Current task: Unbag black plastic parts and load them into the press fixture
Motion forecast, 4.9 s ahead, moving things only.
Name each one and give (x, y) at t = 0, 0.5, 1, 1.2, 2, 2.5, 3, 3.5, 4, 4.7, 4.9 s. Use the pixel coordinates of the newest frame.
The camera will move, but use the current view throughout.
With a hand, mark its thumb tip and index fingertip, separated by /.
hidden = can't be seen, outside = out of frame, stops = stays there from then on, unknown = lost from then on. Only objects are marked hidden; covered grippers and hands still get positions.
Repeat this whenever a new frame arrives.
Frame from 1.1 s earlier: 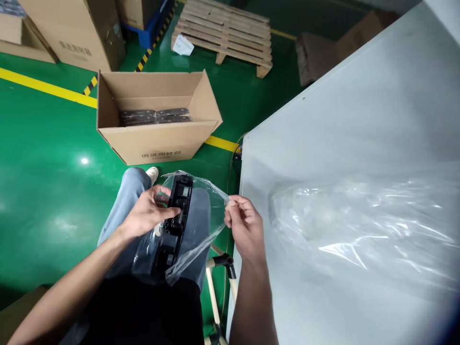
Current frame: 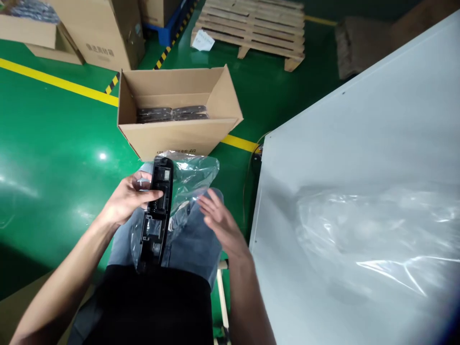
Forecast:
long black plastic part: (157, 213) (152, 206) (161, 214) (163, 212) (151, 218) (147, 182) (143, 190) (147, 187) (140, 185) stops
clear plastic bag: (177, 199) (171, 196) (179, 201) (174, 206) (176, 197) (156, 181) (150, 184) (149, 184) (135, 176) (134, 176) (132, 172)
left hand: (165, 194)/(155, 185) (155, 184)/(140, 178) (172, 203)/(160, 190) (175, 204)/(169, 190) (169, 204)/(160, 192) (134, 163)/(123, 171) (133, 177)/(121, 187) (125, 176)/(126, 180) (130, 180)/(121, 193) (130, 181)/(125, 194) (132, 182)/(125, 194)
right hand: (204, 216)/(203, 188) (191, 214)/(186, 209) (208, 182)/(213, 164) (200, 172)/(201, 159) (239, 133)/(225, 141) (163, 212)/(163, 221) (163, 208)/(166, 210) (162, 206)/(167, 197) (158, 195)/(160, 203) (157, 193)/(155, 201) (158, 198)/(159, 201)

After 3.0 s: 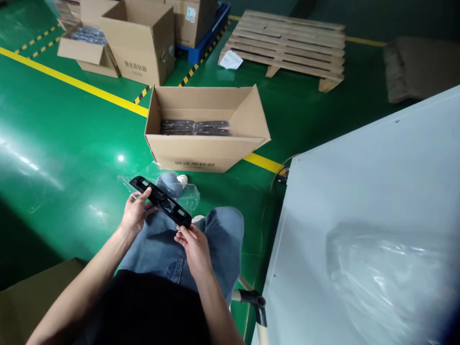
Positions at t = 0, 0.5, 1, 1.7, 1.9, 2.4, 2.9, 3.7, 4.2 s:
long black plastic part: (162, 201) (166, 199) (161, 196) (162, 197) (161, 196) (162, 193) (165, 193) (157, 191) (161, 184)
clear plastic bag: (169, 196) (168, 196) (158, 187) (157, 187) (156, 184) (155, 185) (157, 187) (157, 187) (162, 184)
left hand: (153, 187)/(141, 195) (147, 185)/(147, 189) (153, 191)/(142, 202) (152, 192)/(145, 203) (155, 194)/(146, 203) (156, 189)/(145, 199) (157, 186)/(147, 198) (148, 184)/(140, 190) (152, 168)/(147, 169)
right hand: (179, 223)/(181, 225) (179, 222)/(184, 212) (177, 209)/(176, 217) (175, 207)/(172, 214) (176, 213)/(177, 215) (180, 213)/(176, 213) (182, 213)/(178, 204) (190, 217)/(194, 220) (187, 216)/(193, 206)

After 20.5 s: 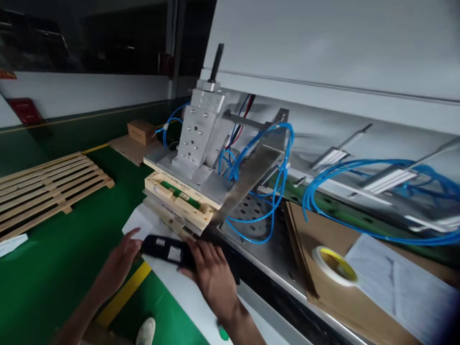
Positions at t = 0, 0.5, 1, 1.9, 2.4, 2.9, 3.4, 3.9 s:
long black plastic part: (183, 255) (178, 188) (176, 191) (172, 197) (172, 197) (172, 197) hidden hidden
left hand: (138, 245)/(141, 238) (143, 242)/(146, 238) (152, 209)/(156, 205) (160, 299)/(168, 283) outside outside outside outside
right hand: (178, 264)/(183, 236) (173, 187)/(182, 183) unknown

